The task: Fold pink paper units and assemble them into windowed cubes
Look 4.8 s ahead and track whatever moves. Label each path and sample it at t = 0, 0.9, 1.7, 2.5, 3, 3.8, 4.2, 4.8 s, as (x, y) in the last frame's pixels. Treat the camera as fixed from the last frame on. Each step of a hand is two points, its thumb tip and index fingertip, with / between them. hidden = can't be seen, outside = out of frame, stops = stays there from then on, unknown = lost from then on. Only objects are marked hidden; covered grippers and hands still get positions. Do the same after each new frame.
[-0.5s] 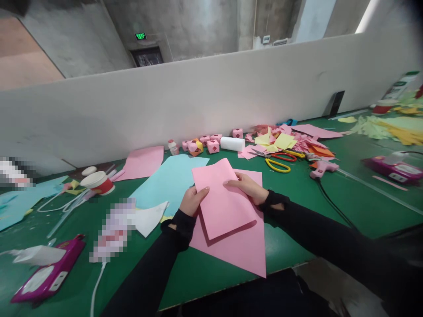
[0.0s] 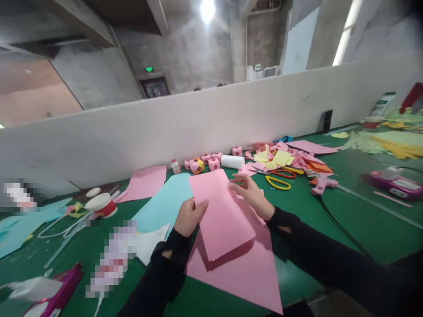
folded pink paper sheet: (222, 214) (210, 190) (213, 193) (213, 190) (213, 196) (214, 191) (214, 191) (210, 187)
left hand: (210, 197)/(211, 203) (215, 153)/(209, 163) (222, 151)/(213, 163) (221, 155)/(214, 160) (220, 156)/(214, 159) (220, 153)/(215, 157) (220, 154)/(214, 157) (211, 148)/(206, 150)
right hand: (228, 182)/(231, 176) (212, 141)/(211, 146) (219, 142)/(215, 147) (216, 143)/(214, 151) (216, 143)/(213, 152) (219, 141)/(215, 149) (219, 141)/(214, 149) (218, 152)/(218, 152)

